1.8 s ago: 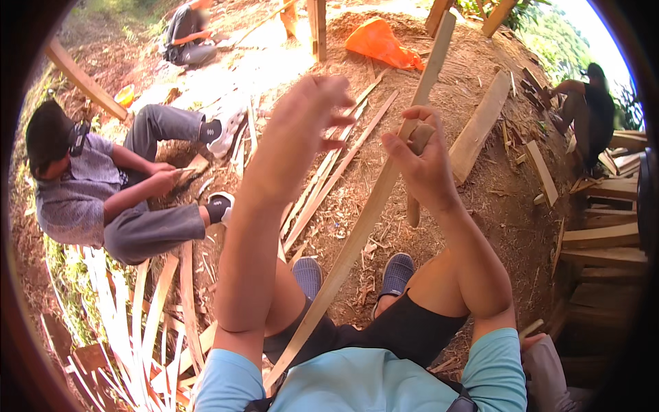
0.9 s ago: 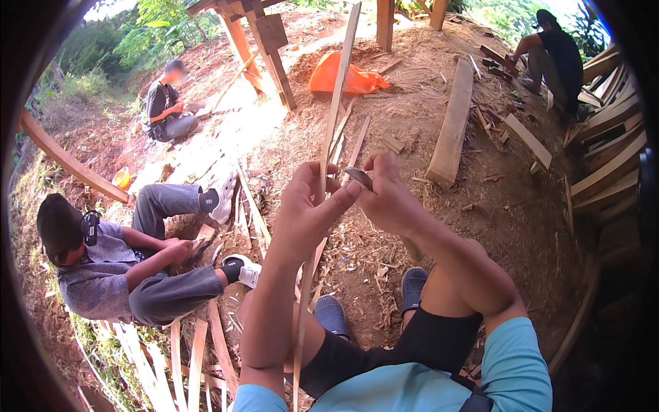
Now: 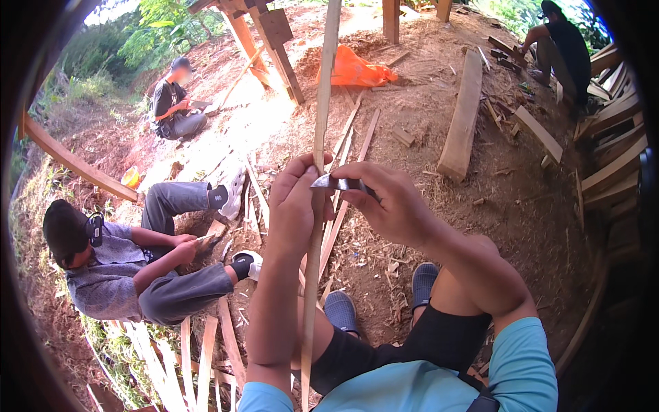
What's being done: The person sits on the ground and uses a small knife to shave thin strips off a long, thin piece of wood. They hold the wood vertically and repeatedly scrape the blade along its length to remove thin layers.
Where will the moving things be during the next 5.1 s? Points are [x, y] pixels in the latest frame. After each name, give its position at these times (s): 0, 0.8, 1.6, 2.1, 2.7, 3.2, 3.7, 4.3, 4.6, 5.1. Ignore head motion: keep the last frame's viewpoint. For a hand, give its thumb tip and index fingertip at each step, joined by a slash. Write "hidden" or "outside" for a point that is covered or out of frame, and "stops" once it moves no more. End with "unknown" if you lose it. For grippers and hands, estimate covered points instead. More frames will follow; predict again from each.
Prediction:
long thin wooden strip: [317, 201] [330, 201] [343, 200] [335, 205] [345, 200] [356, 194] [342, 192] [346, 182] [351, 191] [351, 198]
small knife with wooden handle: [360, 187] [364, 186] [375, 174] [365, 189] [374, 179] [379, 165] [373, 179] [398, 162] [390, 169] [393, 173]
left hand: [314, 169]/[328, 156] [330, 169]/[344, 160] [340, 175]/[351, 178] [325, 172]/[339, 174] [341, 181]/[353, 186] [346, 178]/[361, 188] [332, 180]/[347, 195] [348, 184]/[353, 194] stops
right hand: [345, 194]/[341, 173] [360, 186]/[356, 176] [364, 174]/[362, 163] [359, 192]/[352, 180] [366, 178]/[361, 165] [368, 165]/[368, 156] [357, 184]/[364, 158] [361, 163]/[367, 153] [360, 165]/[358, 162] [367, 170]/[371, 157]

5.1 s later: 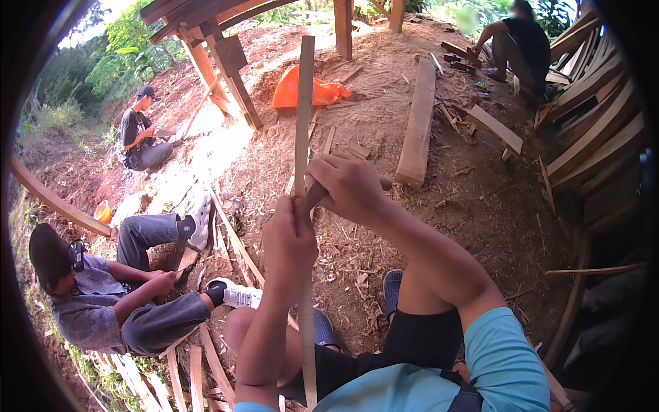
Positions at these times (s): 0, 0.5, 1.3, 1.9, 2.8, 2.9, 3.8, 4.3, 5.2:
long thin wooden strip: [302, 216] [300, 214] [285, 217] [303, 219] [298, 218] [299, 218] [294, 211] [298, 217] [279, 222]
small knife with wooden handle: [339, 188] [347, 201] [363, 203] [348, 203] [344, 203] [342, 203] [334, 177] [336, 192] [324, 207]
left hand: [299, 204]/[302, 210] [294, 206]/[307, 226] [279, 196]/[302, 216] [303, 207]/[317, 217] [300, 211]/[313, 216] [301, 211]/[313, 215] [297, 197]/[308, 204] [295, 199]/[311, 195] [271, 203]/[283, 203]
right hand: [314, 189]/[316, 176] [322, 184]/[325, 196] [335, 177]/[333, 175] [327, 199]/[323, 194] [321, 200]/[324, 194] [317, 200]/[320, 196] [317, 180]/[319, 188] [325, 187]/[319, 183] [306, 211]/[299, 196]

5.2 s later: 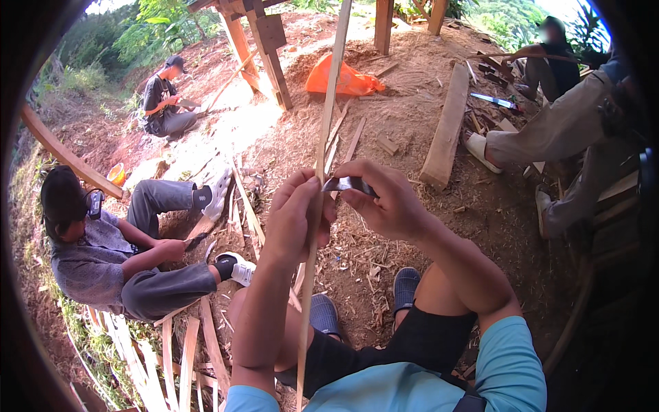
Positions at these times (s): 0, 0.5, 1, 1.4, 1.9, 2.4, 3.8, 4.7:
long thin wooden strip: [316, 198] [321, 200] [326, 198] [336, 196] [335, 199] [337, 196] [343, 194] [355, 197]
small knife with wooden handle: [366, 188] [364, 192] [368, 190] [373, 182] [370, 183] [373, 178] [393, 183] [405, 187]
left hand: [311, 177]/[323, 179] [318, 182]/[330, 187] [324, 182]/[333, 182] [336, 185]/[346, 190] [333, 181]/[343, 182] [336, 183]/[349, 186] [346, 187]/[353, 199] [354, 186]/[364, 204]
right hand: [346, 190]/[341, 174] [347, 195]/[344, 183] [350, 195]/[351, 184] [354, 183]/[357, 171] [350, 188]/[351, 175] [354, 182]/[355, 170] [356, 167]/[359, 159] [378, 164]/[379, 172]

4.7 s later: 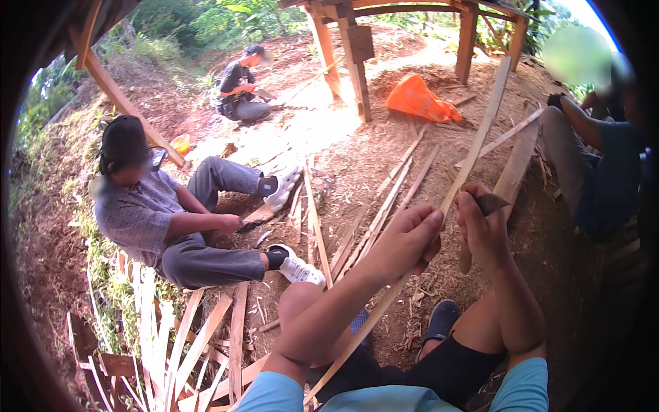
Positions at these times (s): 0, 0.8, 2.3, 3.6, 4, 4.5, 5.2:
long thin wooden strip: [437, 221] [419, 216] [429, 216] [413, 213] [423, 213] [435, 215] [423, 210]
small knife with wooden handle: [479, 221] [468, 215] [465, 210] [445, 215] [452, 208] [461, 203] [472, 199]
left hand: [439, 211]/[443, 230] [429, 208]/[427, 220] [436, 225]/[430, 233] [414, 200]/[420, 200] [423, 207]/[430, 207] [437, 211]/[445, 214] [423, 203]/[436, 208]
right hand: [461, 196]/[459, 203] [450, 206]/[450, 198] [452, 205]/[446, 199] [437, 215]/[438, 206] [442, 207]/[444, 199] [454, 197]/[457, 190] [458, 185]/[454, 179]

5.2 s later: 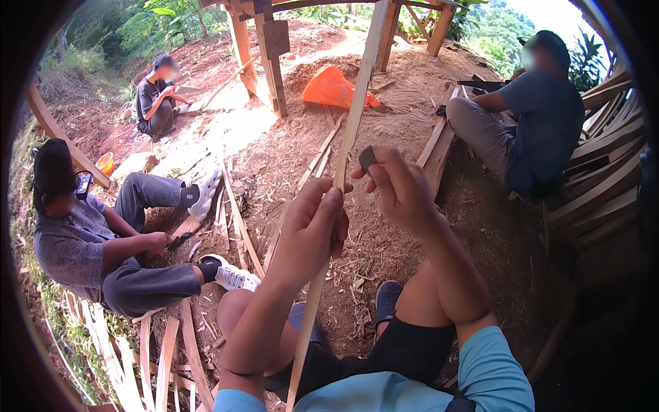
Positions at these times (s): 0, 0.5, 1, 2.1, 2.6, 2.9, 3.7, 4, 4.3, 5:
long thin wooden strip: [336, 196] [347, 197] [351, 197] [322, 199] [326, 199] [335, 198] [346, 197] [352, 198] stops
small knife with wooden handle: [388, 178] [390, 178] [380, 189] [363, 201] [362, 195] [367, 188] [387, 180] [391, 182] [385, 190] [392, 180]
left hand: [334, 189]/[350, 192] [348, 200]/[354, 208] [356, 209]/[354, 214] [318, 185]/[330, 188] [320, 186]/[337, 201] [332, 191]/[345, 208] [344, 198]/[352, 213] [353, 204]/[353, 217] [355, 203]/[361, 217] [356, 203]/[359, 215]
right hand: [370, 166]/[367, 161] [374, 172]/[371, 163] [376, 173]/[368, 179] [346, 206]/[352, 195] [350, 201]/[356, 193] [354, 190]/[361, 184] [373, 176]/[374, 168] [377, 177]/[374, 168] [381, 171]/[369, 176] [381, 170]/[377, 169]

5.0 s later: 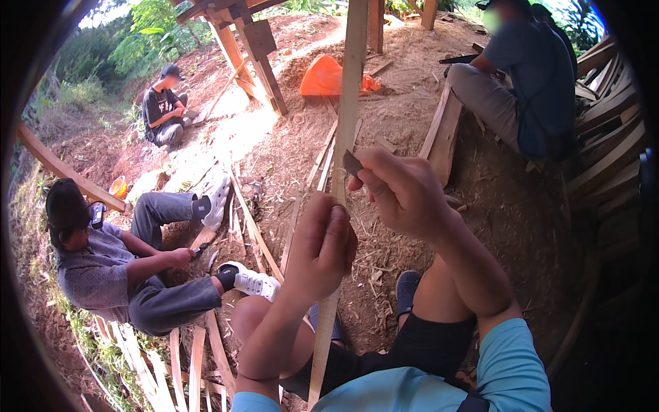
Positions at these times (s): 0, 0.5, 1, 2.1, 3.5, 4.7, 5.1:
long thin wooden strip: [338, 201] [337, 201] [303, 203] [302, 209] [325, 202] [328, 197] [328, 194]
small knife with wooden handle: [378, 178] [390, 173] [391, 170] [345, 202] [359, 174] [365, 187] [358, 192]
left hand: [340, 209]/[346, 221] [341, 205]/[346, 216] [295, 188]/[318, 195] [295, 196]/[312, 204] [323, 210]/[339, 222] [331, 207]/[333, 220] [329, 207]/[333, 218]
right hand: [362, 170]/[360, 168] [362, 166]/[364, 175] [366, 165]/[374, 154] [336, 205]/[336, 196] [344, 175]/[348, 167] [353, 174]/[347, 171] [347, 174]/[337, 179]

